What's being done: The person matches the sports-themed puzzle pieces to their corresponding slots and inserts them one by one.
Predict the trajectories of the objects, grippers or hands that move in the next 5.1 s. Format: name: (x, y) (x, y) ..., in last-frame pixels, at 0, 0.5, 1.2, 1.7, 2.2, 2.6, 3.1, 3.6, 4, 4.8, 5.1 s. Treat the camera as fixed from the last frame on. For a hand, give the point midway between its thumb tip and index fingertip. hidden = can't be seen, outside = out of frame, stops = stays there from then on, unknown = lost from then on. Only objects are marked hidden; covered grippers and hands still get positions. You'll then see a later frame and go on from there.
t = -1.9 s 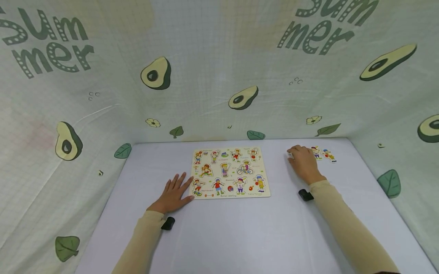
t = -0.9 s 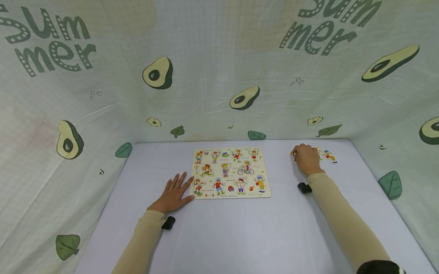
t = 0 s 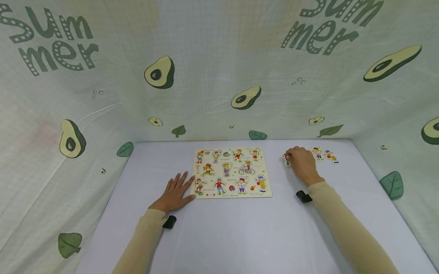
roller skater puzzle piece with blue trousers: (287, 158) (269, 166) (243, 178) (228, 184) (220, 186) stops
right hand: (291, 157) (271, 164) (243, 179) (227, 185) (219, 186) (218, 186) (217, 187) (221, 187) (244, 179) (293, 168) (305, 165)

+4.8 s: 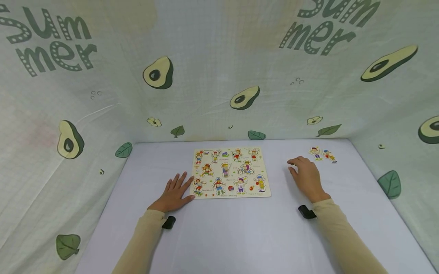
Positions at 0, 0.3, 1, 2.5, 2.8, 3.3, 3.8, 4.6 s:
child athlete puzzle piece with purple shorts: (316, 153) (316, 153) (315, 153) (309, 155) (298, 158) (275, 167) (256, 179) (242, 185)
right hand: (292, 167) (304, 164) (320, 155) (314, 155) (303, 158) (278, 168) (256, 179) (242, 185)

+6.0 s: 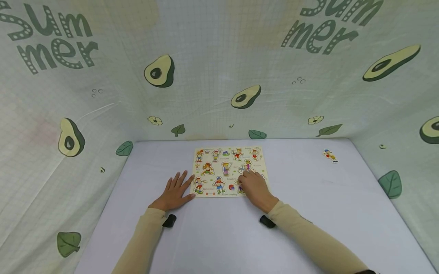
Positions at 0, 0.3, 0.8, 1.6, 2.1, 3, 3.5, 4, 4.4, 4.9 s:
basketball player puzzle piece with blue cap: (331, 155) (331, 155) (331, 155) (331, 155) (331, 155) (331, 155) (332, 155) (331, 155) (330, 155) (320, 157)
right hand: (242, 186) (242, 187) (242, 190) (285, 172) (322, 167) (343, 161) (340, 158) (337, 156) (336, 155) (326, 156)

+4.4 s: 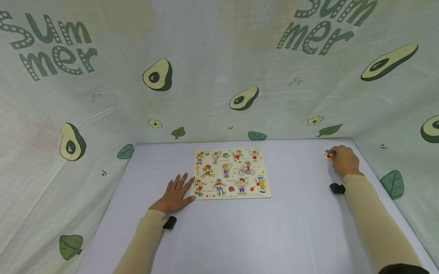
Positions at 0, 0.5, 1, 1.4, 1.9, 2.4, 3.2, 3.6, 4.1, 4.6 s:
basketball player puzzle piece with blue cap: (330, 155) (319, 157) (299, 164) (286, 169) (274, 178) (263, 183) stops
right hand: (337, 155) (326, 157) (304, 164) (290, 170) (276, 178) (267, 182) (263, 185) stops

